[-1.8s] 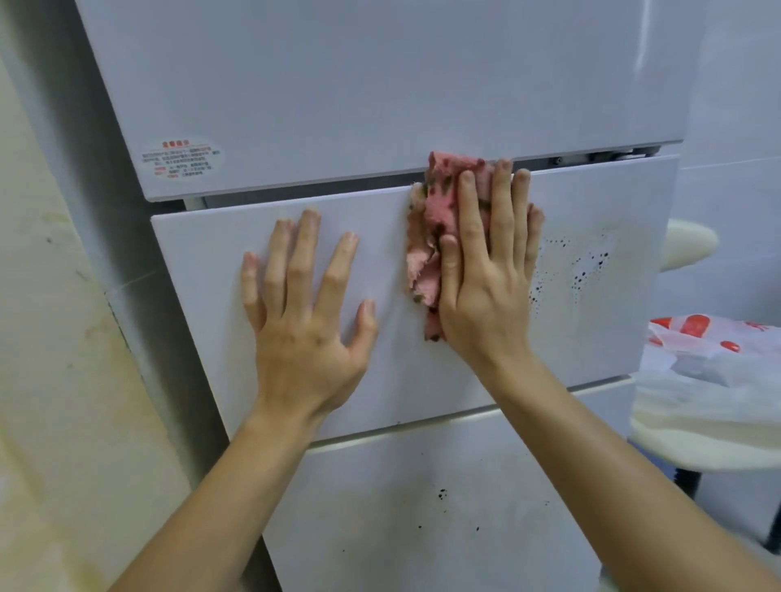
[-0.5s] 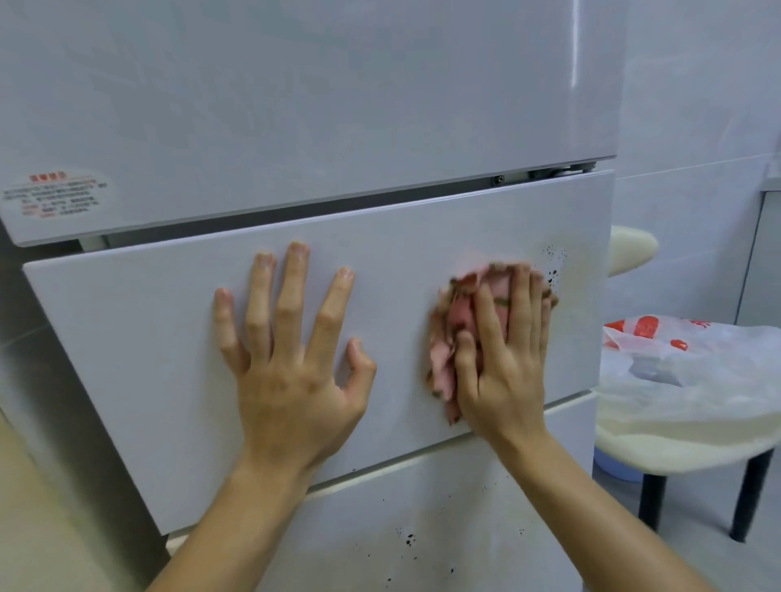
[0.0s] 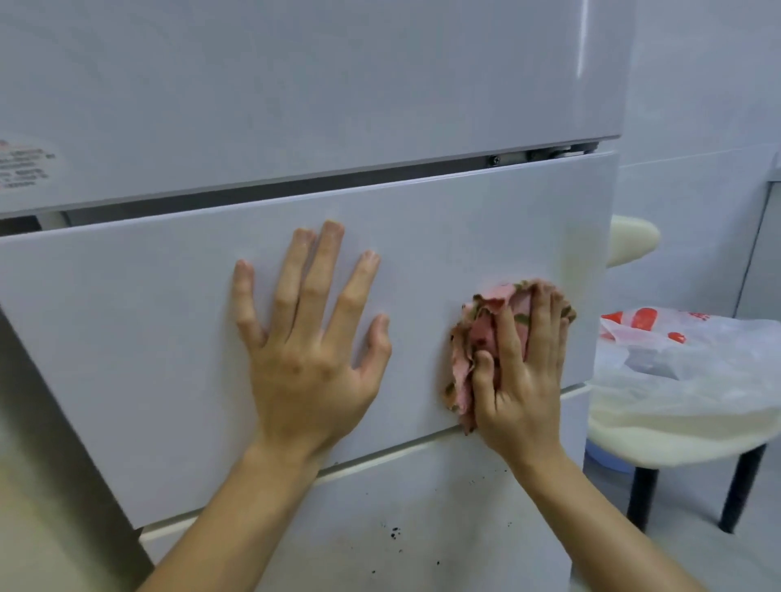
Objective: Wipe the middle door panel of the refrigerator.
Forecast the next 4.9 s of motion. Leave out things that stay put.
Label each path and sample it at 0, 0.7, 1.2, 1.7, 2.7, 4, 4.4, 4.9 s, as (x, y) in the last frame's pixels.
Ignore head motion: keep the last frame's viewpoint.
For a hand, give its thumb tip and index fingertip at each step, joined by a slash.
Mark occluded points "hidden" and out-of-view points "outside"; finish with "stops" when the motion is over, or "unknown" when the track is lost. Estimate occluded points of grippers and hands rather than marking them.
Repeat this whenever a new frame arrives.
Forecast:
pink patterned cleaning cloth: (505, 349) (539, 341) (569, 209) (567, 353) (524, 340) (567, 289) (556, 260) (498, 389)
left hand: (367, 305)/(356, 249) (433, 314)/(410, 251) (429, 314)/(410, 258) (415, 328)/(396, 278) (370, 341)/(346, 276) (372, 351)/(356, 279) stops
right hand: (486, 334)/(505, 285) (531, 327)/(555, 281) (581, 204)/(617, 157) (569, 337)/(598, 304) (513, 326)/(528, 277) (565, 277)/(598, 225) (554, 245)/(584, 202) (467, 393)/(460, 349)

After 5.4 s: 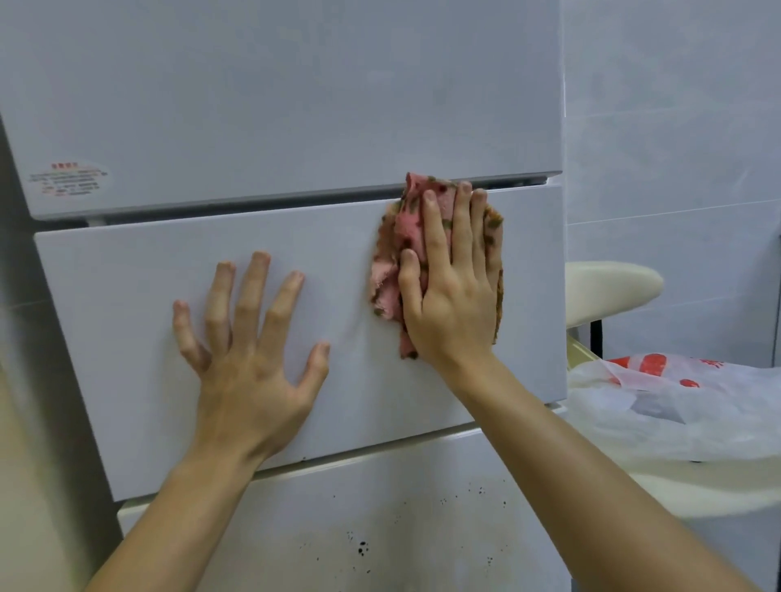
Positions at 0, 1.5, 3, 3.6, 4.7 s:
pink patterned cleaning cloth: (436, 261) (328, 281) (142, 276) (128, 332) (216, 414)
left hand: (319, 342)/(288, 269) (210, 378)/(175, 306) (26, 394)/outside (16, 390)/outside (19, 395)/outside
right hand: (417, 244)/(441, 196) (302, 267)/(317, 214) (89, 255)/(116, 190) (80, 332)/(73, 275) (160, 425)/(188, 350)

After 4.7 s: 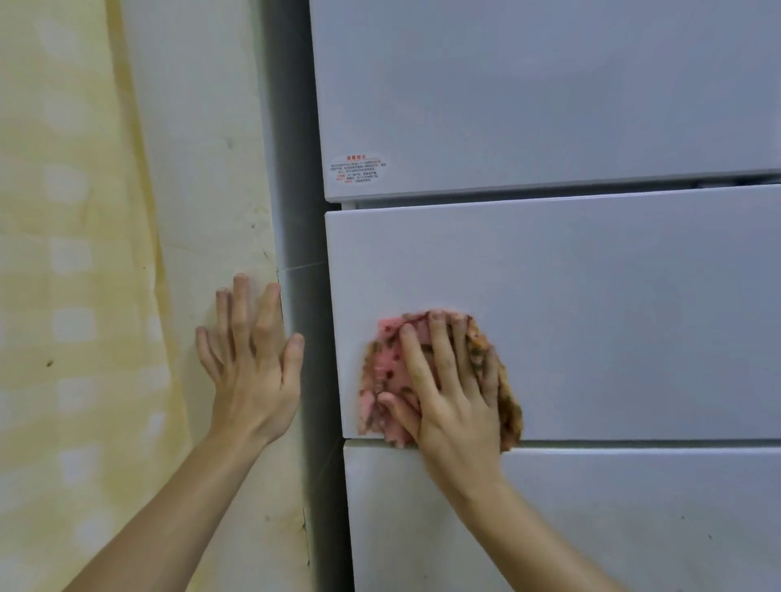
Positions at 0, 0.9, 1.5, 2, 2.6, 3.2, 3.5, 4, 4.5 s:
pink patterned cleaning cloth: (437, 381) (556, 408) (602, 419) (753, 420) (780, 399) outside (765, 326) (665, 247) (460, 243)
left hand: (291, 339)/(270, 283) (395, 350)/(386, 298) (434, 362)/(436, 307) (450, 362)/(451, 307) (475, 359)/(453, 304) (479, 361)/(456, 306) (480, 361)/(454, 306) (447, 343)/(415, 291) (434, 338)/(391, 290)
right hand: (389, 382)/(416, 321) (501, 425)/(519, 354) (561, 422)/(556, 376) (704, 429)/(747, 359) (771, 390)/outside outside (735, 328)/(756, 269) (644, 226)/(684, 178) (426, 241)/(430, 183)

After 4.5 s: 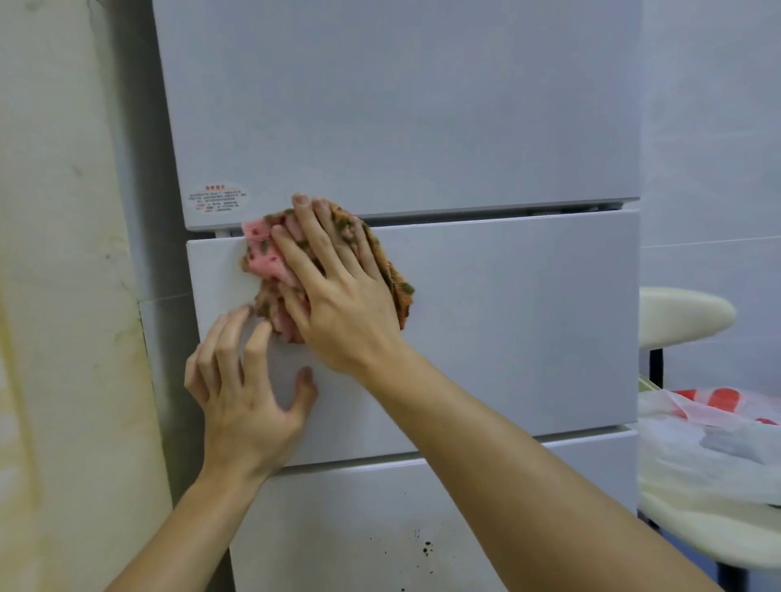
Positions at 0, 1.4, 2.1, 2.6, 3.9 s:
pink patterned cleaning cloth: (322, 271) (467, 265) (357, 286) (325, 273) (258, 386)
left hand: (305, 364)/(261, 319) (305, 364)/(270, 320) (295, 371)/(263, 320) (282, 370)/(243, 320) (187, 367)/(131, 308)
right hand: (287, 271)/(288, 216) (441, 242)/(452, 215) (327, 267)/(334, 219) (302, 265)/(298, 219) (229, 391)/(218, 340)

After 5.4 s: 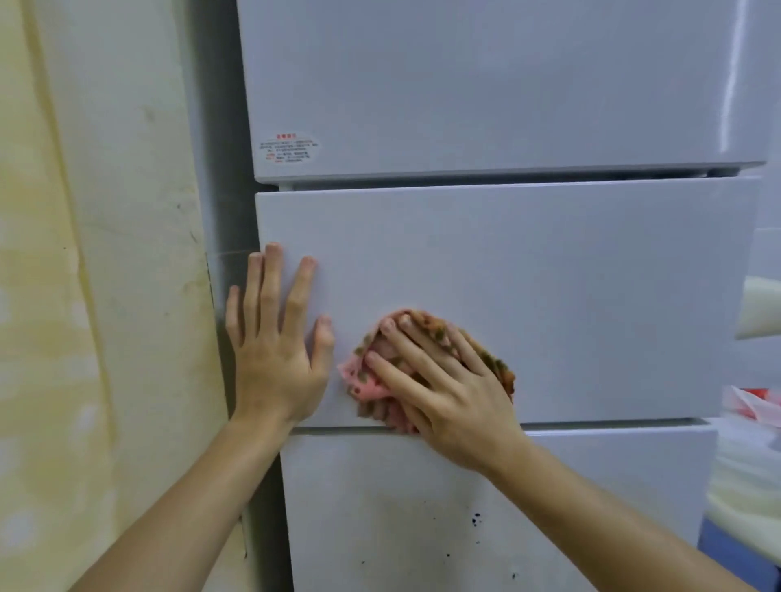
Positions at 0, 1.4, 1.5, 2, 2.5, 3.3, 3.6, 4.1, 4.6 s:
pink patterned cleaning cloth: (422, 371) (585, 300) (573, 356) (714, 219) (674, 371) (715, 356) (733, 252) (684, 359) (576, 434)
left hand: (319, 317)/(300, 257) (393, 321)/(377, 263) (407, 325)/(393, 265) (428, 329)/(421, 268) stops
right hand: (402, 371)/(378, 335) (565, 300)/(560, 258) (551, 350)/(537, 312) (701, 222)/(733, 178) (647, 373)/(654, 327) (714, 369)/(726, 333) (746, 254)/(734, 253) (657, 355)/(702, 325) (550, 437)/(546, 392)

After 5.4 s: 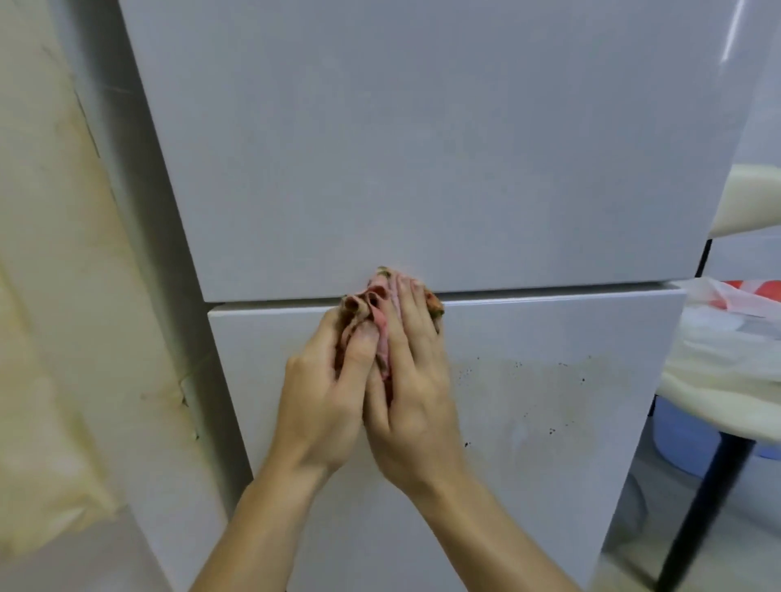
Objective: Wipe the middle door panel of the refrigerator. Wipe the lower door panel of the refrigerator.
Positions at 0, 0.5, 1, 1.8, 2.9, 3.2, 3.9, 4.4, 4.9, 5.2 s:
pink patterned cleaning cloth: (388, 325) (304, 390) (314, 410) (322, 479) (288, 352) (274, 459) (271, 451) (327, 360) (344, 463) (358, 420)
left hand: (370, 321)/(387, 300) (289, 355)/(305, 347) (274, 367)/(304, 370) (305, 391)/(308, 386) (184, 355)/(139, 315) (174, 359)/(135, 317) (165, 366)/(142, 322) (174, 364)/(156, 317) (195, 372)/(142, 336) (213, 385)/(161, 346)
right hand: (373, 341)/(385, 286) (346, 389)/(376, 310) (367, 354)/(373, 364) (339, 404)/(359, 412) (250, 365)/(253, 313) (253, 474)/(241, 436) (245, 464)/(233, 423) (303, 375)/(344, 323) (314, 476)/(318, 427) (339, 374)/(379, 329)

